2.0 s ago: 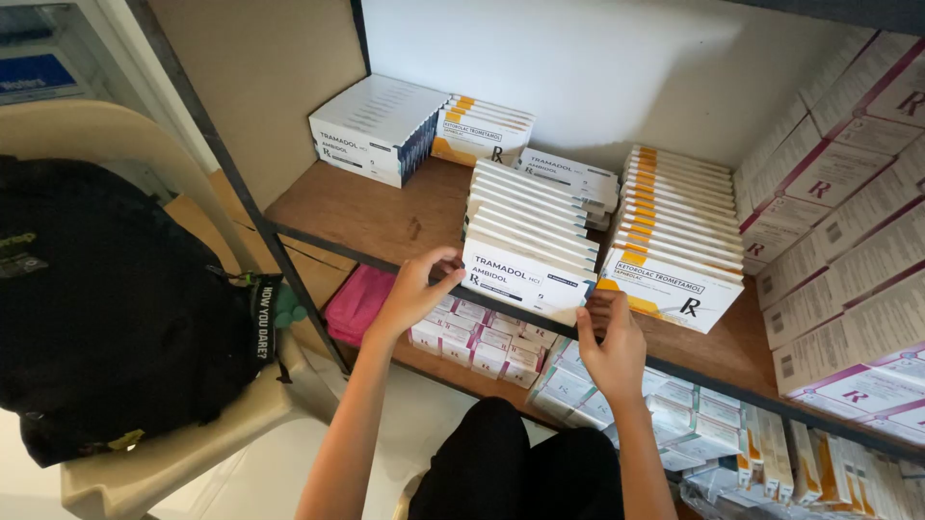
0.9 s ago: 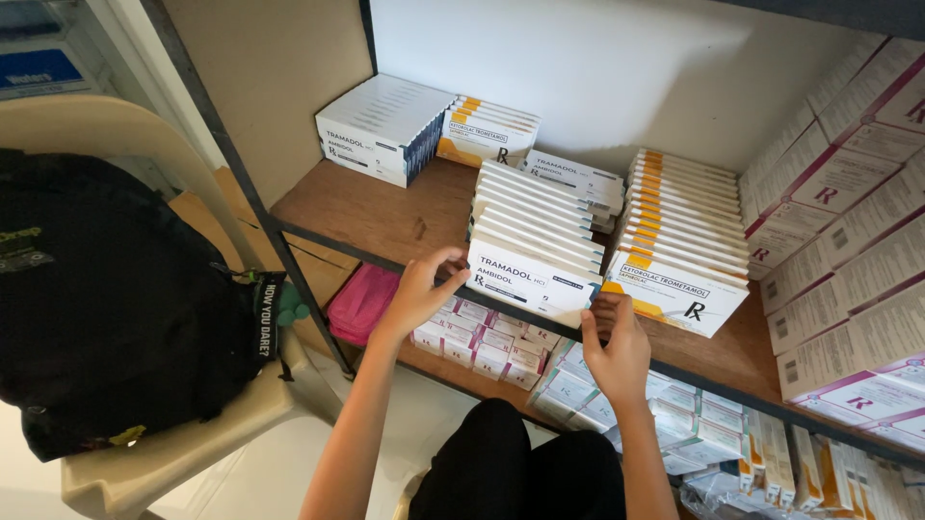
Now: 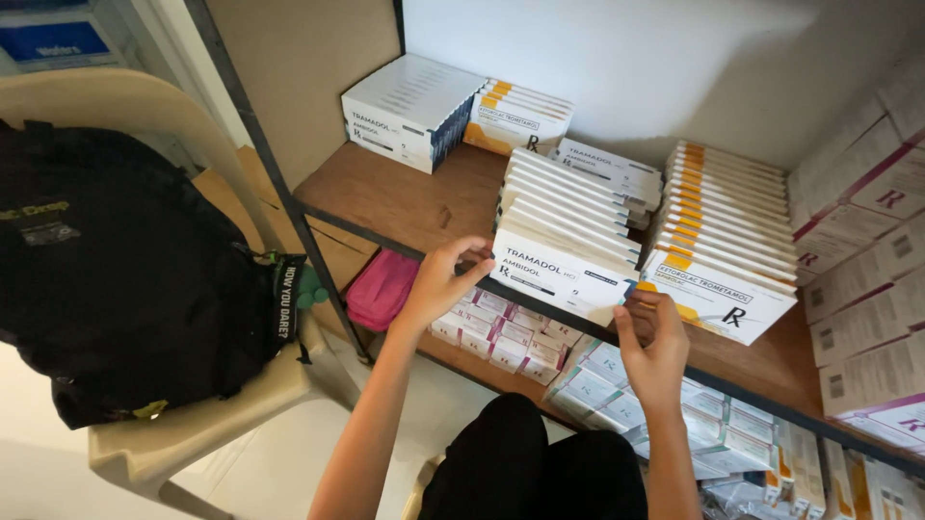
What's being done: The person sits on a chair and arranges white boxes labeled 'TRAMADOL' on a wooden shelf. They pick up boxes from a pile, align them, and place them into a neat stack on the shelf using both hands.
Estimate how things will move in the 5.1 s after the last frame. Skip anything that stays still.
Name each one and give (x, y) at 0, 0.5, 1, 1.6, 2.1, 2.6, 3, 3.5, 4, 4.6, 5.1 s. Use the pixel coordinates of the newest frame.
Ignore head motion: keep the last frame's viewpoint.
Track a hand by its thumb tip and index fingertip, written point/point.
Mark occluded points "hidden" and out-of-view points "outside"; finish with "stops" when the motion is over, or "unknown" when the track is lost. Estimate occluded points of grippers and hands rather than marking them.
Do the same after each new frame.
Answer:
white Tramadol box: (559, 274) (558, 275) (552, 268) (488, 234) (428, 206) (394, 174) (390, 142) (395, 134) (395, 134) (408, 140) (402, 141)
left hand: (492, 263)/(488, 248) (488, 262)/(487, 248) (475, 255)/(475, 237) (416, 230)/(412, 215) (360, 206)/(355, 192) (328, 171)/(322, 160) (330, 140)/(322, 121) (346, 130)/(332, 110) (353, 131)/(335, 116) (374, 124)/(366, 110) (355, 137)/(351, 116)
right hand: (619, 308)/(634, 297) (618, 307)/(637, 290) (607, 304)/(626, 288) (547, 274)/(563, 245) (477, 258)/(494, 211) (431, 234)/(452, 185) (422, 205)/(444, 158) (421, 189)/(444, 145) stops

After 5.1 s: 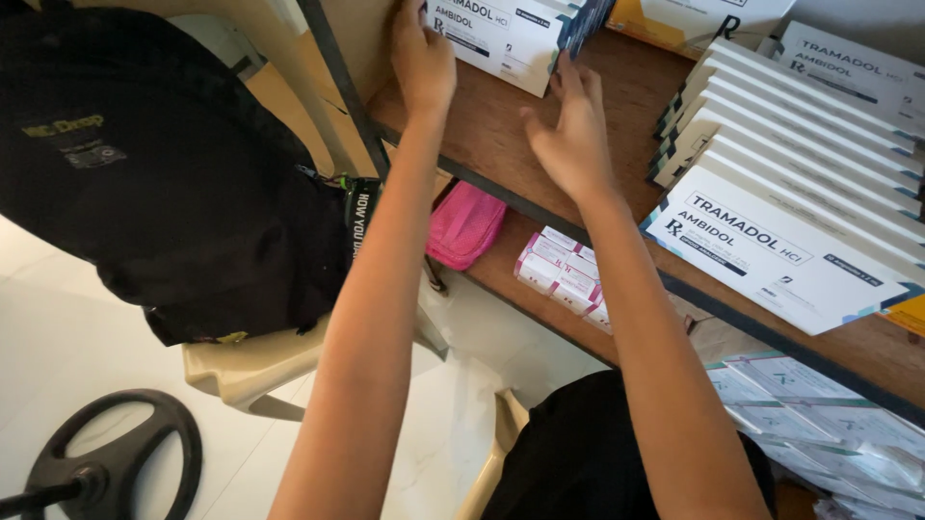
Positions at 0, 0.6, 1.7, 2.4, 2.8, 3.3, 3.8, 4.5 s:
white Tramadol box: (494, 36) (496, 41) (518, 47) stops
white Tramadol box: (770, 248) (770, 248) (770, 248) (792, 272) (793, 272) (788, 276) (786, 266) (779, 177)
left hand: (427, 28)/outside (435, 44)/outside (648, 197)/(656, 151) (685, 230)/(686, 184) (677, 229)/(686, 195) (679, 233)/(691, 202) (664, 223)/(672, 190) (644, 142)/(655, 104)
right hand: (524, 108)/(564, 46) (525, 124)/(568, 45) (912, 357)/outside (888, 378)/outside (880, 388)/outside (885, 384)/outside (901, 380)/outside (914, 280)/outside

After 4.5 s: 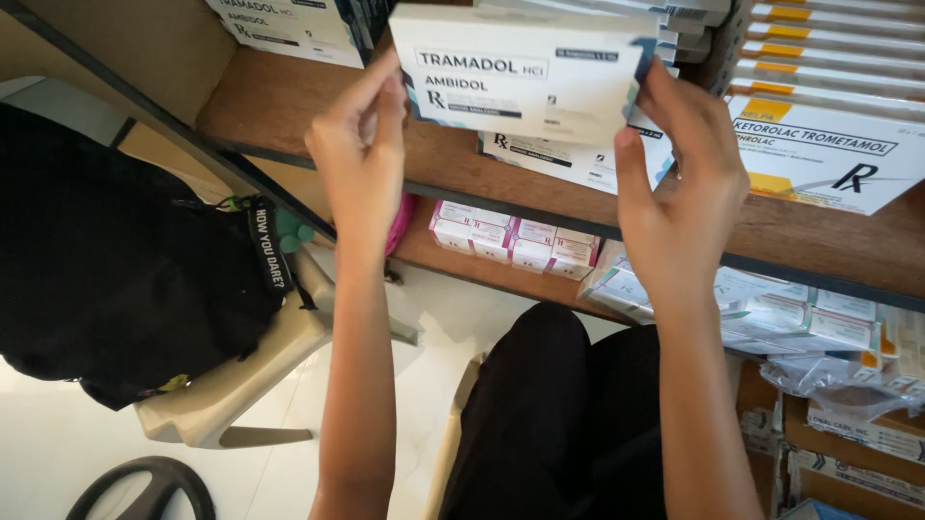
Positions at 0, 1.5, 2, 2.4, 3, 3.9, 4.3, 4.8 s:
white Tramadol box: (520, 75) (348, 42) (321, 50) (317, 46) (307, 38) (296, 32) (287, 27) (285, 27)
left hand: (393, 80)/(392, 44) (233, 24)/(228, 46) (206, 29)/(227, 57) (206, 41)/(224, 41) (189, 25)/(215, 12) (195, 15)/(202, 3) (188, 19)/(196, 1) (189, 15)/(191, 1)
right hand: (626, 129)/(652, 78) (398, 38)/(402, 32) (365, 55)/(378, 35) (355, 60)/(366, 30) (354, 70)/outside (346, 84)/(352, 11) (336, 94)/(345, 11) (328, 100)/(341, 13)

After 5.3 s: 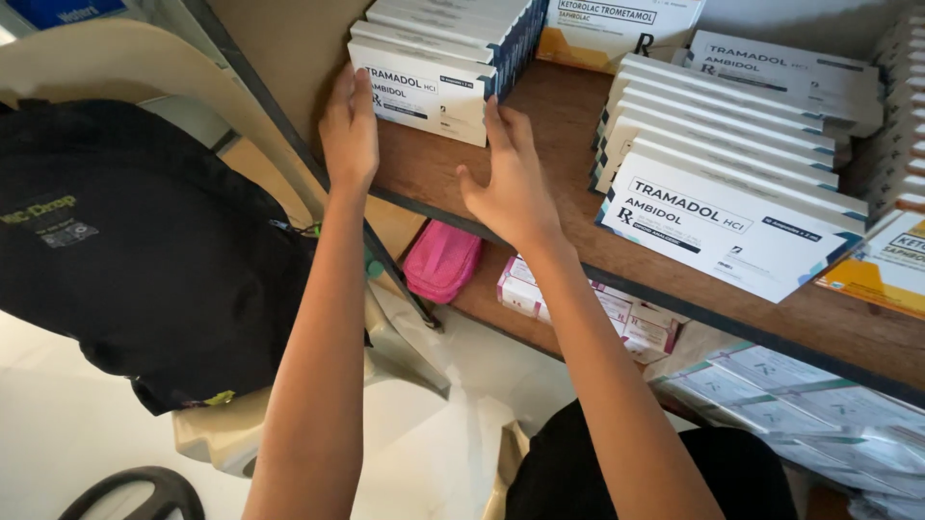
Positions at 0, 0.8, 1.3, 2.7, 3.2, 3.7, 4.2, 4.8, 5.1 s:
left hand: (359, 75)/(355, 64) (358, 88)/(356, 67) (356, 87)/(346, 46) (374, 88)/(358, 46) (377, 95)/(357, 54) (371, 102)/(357, 58) (368, 107)/(366, 67) (343, 104)/(347, 79) (471, 169)/(486, 123)
right hand: (463, 168)/(493, 95) (454, 172)/(495, 90) (437, 165)/(494, 85) (448, 168)/(506, 88) (450, 173)/(502, 92) (451, 173)/(503, 92) (453, 173)/(505, 93) (602, 176)/(649, 98) (803, 285)/(857, 240)

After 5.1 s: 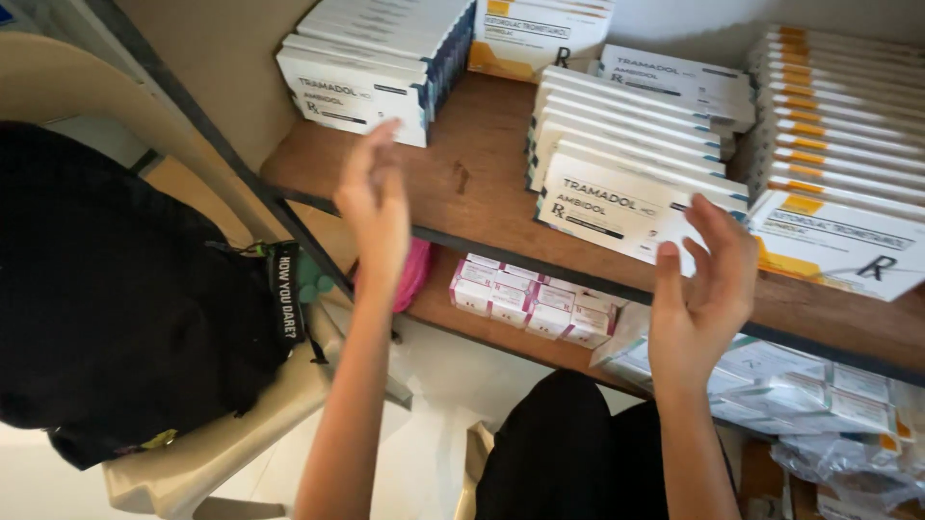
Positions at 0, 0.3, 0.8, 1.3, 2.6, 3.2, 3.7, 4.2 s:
white Tramadol box: (633, 211) (633, 211) (622, 210) (622, 206) (581, 191) (510, 168) (434, 149) (379, 135)
left hand: (387, 168)/(396, 125) (515, 194)/(528, 165) (566, 211)/(552, 167) (573, 211)/(565, 171) (524, 186)/(520, 158) (444, 170)/(443, 143) (359, 158)/(357, 126) (300, 141)/(302, 109)
right hand: (661, 246)/(692, 206) (714, 274)/(756, 235) (717, 282)/(767, 235) (722, 282)/(780, 232) (690, 264)/(733, 213) (600, 235)/(635, 180) (515, 211)/(542, 156) (445, 195)/(466, 137)

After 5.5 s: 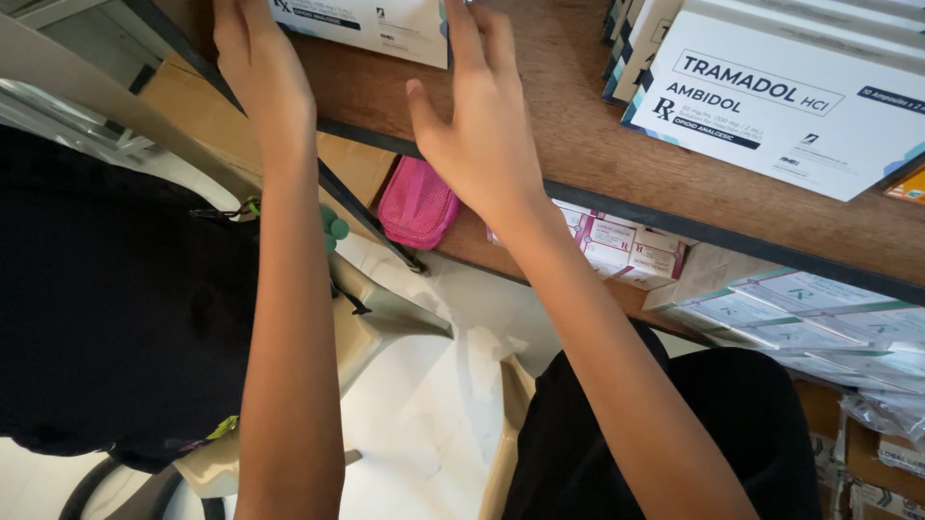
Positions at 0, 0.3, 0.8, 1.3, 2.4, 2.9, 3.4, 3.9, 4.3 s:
white Tramadol box: (364, 23) (368, 25) (377, 22) (379, 26) (380, 19) (384, 16) (375, 12) (377, 8) (399, 3)
left hand: outside outside outside/(270, 5) outside/(263, 6) outside outside outside outside outside
right hand: (418, 84)/outside (418, 85)/outside (416, 86)/outside (423, 80)/outside (419, 88)/outside (411, 91)/outside (407, 92)/outside (413, 81)/outside (465, 66)/outside

